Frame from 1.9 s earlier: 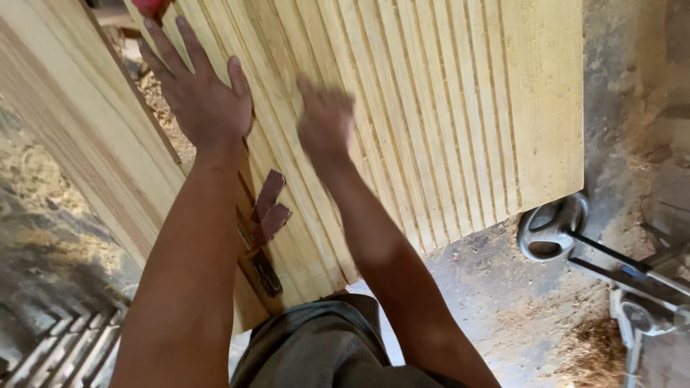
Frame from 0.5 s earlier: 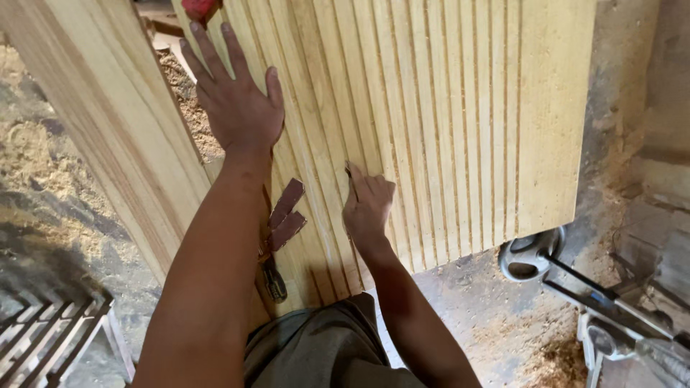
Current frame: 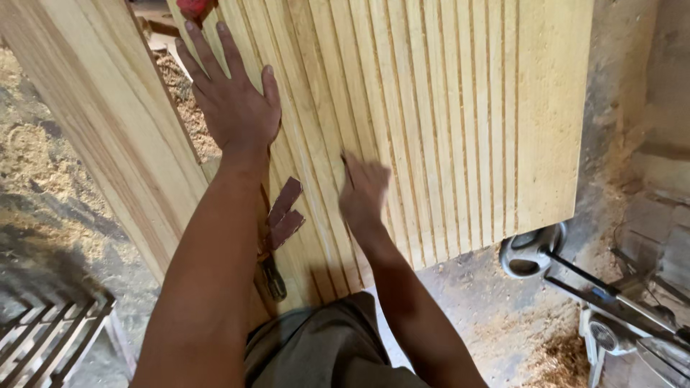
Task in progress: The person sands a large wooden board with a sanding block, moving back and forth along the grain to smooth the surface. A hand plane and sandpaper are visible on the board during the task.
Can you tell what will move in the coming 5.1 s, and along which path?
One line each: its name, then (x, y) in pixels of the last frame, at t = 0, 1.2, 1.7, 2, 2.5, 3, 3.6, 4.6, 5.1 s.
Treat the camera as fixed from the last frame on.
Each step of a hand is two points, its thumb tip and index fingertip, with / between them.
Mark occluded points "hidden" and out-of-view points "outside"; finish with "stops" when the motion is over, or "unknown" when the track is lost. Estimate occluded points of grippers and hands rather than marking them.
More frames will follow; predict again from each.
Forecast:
small folded piece of sandpaper: (346, 165) hidden (396, 278) (398, 287) (380, 281) (379, 264) (372, 248) (389, 280) (387, 271)
left hand: (266, 66)/(218, 23) (264, 72)/(230, 32) (256, 77)/(226, 70) unknown
right hand: (346, 161)/(342, 145) (370, 243)/(361, 219) (397, 280)/(402, 273) (398, 288)/(399, 283) (379, 280)/(383, 279) (382, 269)/(381, 265) (380, 260)/(371, 249) (386, 280)/(386, 278) (384, 272)/(384, 270)

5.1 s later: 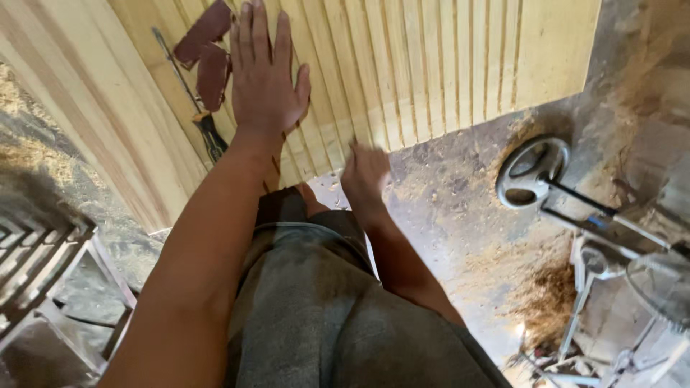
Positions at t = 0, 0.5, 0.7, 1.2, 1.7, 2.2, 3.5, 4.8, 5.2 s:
small folded piece of sandpaper: (354, 149) (348, 133) (349, 133) (350, 147) (357, 156) (357, 154) (330, 55) outside outside
left hand: (300, 72)/(279, 23) (300, 75)/(279, 25) (303, 73)/(279, 25) (300, 77)/(276, 31) (302, 79)/(278, 31) (300, 74)/(277, 29) (301, 78)/(277, 26) outside outside
right hand: (351, 151)/(350, 147) (346, 128)/(347, 132) (348, 135)/(347, 131) (350, 143)/(351, 141) (354, 158)/(354, 154) (355, 151)/(354, 150) (332, 61)/(332, 59) outside outside

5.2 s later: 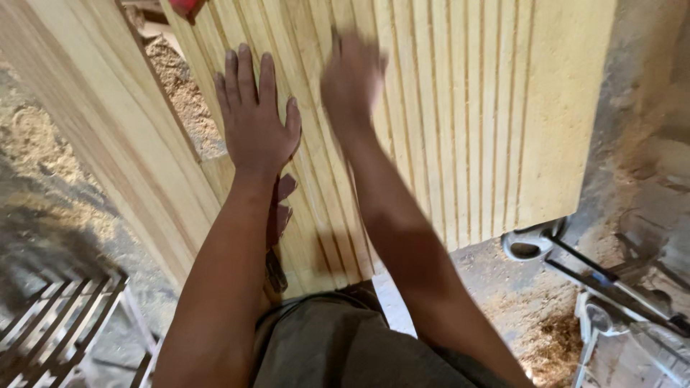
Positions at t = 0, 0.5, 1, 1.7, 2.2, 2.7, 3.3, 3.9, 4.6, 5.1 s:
small folded piece of sandpaper: (336, 39) outside (340, 60) (349, 83) (359, 140) (383, 257) (386, 271) (384, 260) (375, 222) (376, 228)
left hand: (292, 104)/(266, 61) (291, 100)/(265, 54) (292, 111)/(265, 66) (299, 109)/(272, 70) (298, 114)/(273, 73) (293, 109)/(269, 68) (290, 115)/(270, 77) (292, 124)/(277, 87) (294, 115)/(275, 78) (297, 114)/(273, 76)
right hand: (339, 52)/(340, 48) outside (341, 69)/(339, 65) (351, 91)/(351, 99) (359, 140)/(358, 140) (379, 245)/(378, 237) (383, 262)/(382, 260) (384, 264)/(383, 260) (372, 212)/(371, 205) (375, 231)/(376, 228)

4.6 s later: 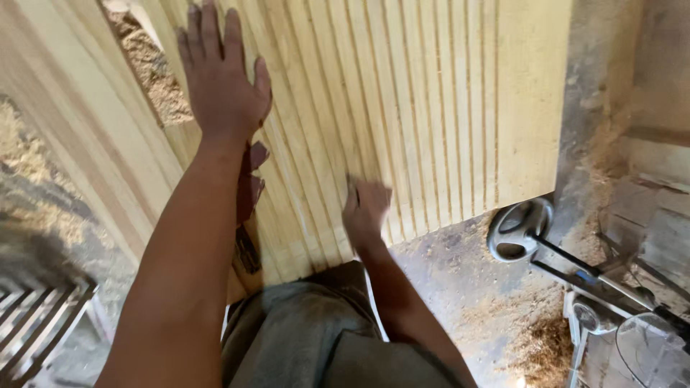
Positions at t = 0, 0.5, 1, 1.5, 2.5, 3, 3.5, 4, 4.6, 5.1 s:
small folded piece of sandpaper: (351, 184) (353, 191) (333, 114) outside outside (337, 116) (342, 135) (316, 19) (315, 42) (396, 280)
left hand: (255, 54)/(229, 8) (257, 53)/(226, 6) (256, 52)/(225, 4) (257, 50)/outside (255, 40)/outside (254, 40)/outside (262, 53)/(233, 5) (265, 50)/outside (266, 51)/(236, 0) (256, 60)/(240, 6)
right hand: (348, 174)/(346, 167) (352, 194)/(353, 192) (333, 115)/(331, 108) outside outside (336, 119)/(335, 111) (346, 146)/(343, 138) (322, 43)/(321, 46) (323, 68)/(321, 58) (396, 280)/(395, 283)

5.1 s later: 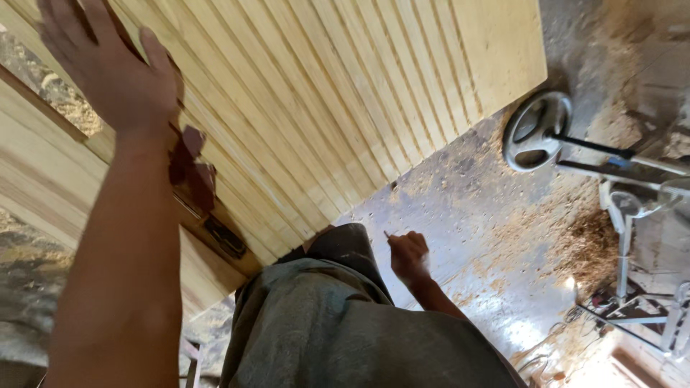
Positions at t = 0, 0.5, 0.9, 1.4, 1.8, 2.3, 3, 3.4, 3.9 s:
small folded piece of sandpaper: (387, 235) (361, 214) (330, 173) (338, 186) (325, 169) (333, 181) (331, 184) (321, 170) (315, 153)
left hand: (141, 44)/outside (194, 81)/(164, 64) (299, 149)/(273, 118) (298, 154)/(272, 123) (298, 158)/(272, 127) (298, 155)/(273, 123) (296, 150)/(270, 120) stops
right hand: (388, 235)/(386, 238) (362, 215)/(363, 214) (337, 185)/(338, 185) (341, 197)/(343, 197) (331, 182)/(330, 180) (336, 189)/(335, 186) (335, 187)/(335, 186) (327, 174)/(326, 172) (322, 166)/(320, 162)

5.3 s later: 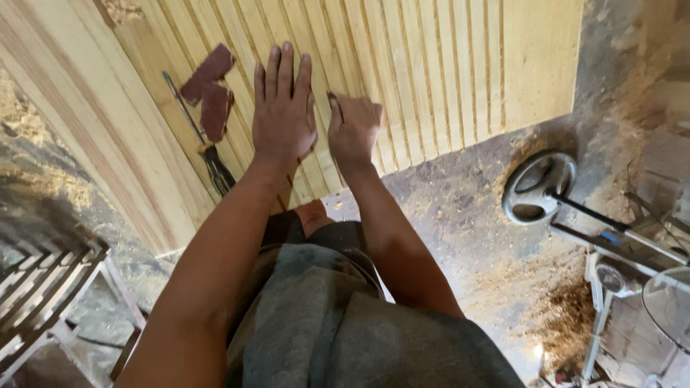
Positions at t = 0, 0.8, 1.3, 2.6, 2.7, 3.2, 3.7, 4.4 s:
small folded piece of sandpaper: (332, 99) (346, 153) (341, 135) (358, 136) (350, 113) (355, 114) (350, 100) (348, 106)
left hand: (309, 96)/(303, 56) (310, 100)/(303, 58) (308, 101)/(301, 61) (319, 107)/(304, 67) (317, 108)/(303, 69) (317, 101)/(301, 60) (316, 109)/(300, 68) (313, 111)/(294, 68)
right hand: (335, 111)/(334, 109) (343, 145)/(344, 147) (338, 128)/(336, 122) (359, 141)/(359, 139) (352, 126)/(353, 124) (359, 125)/(359, 124) (353, 115)/(352, 111) (361, 101)/(370, 92)

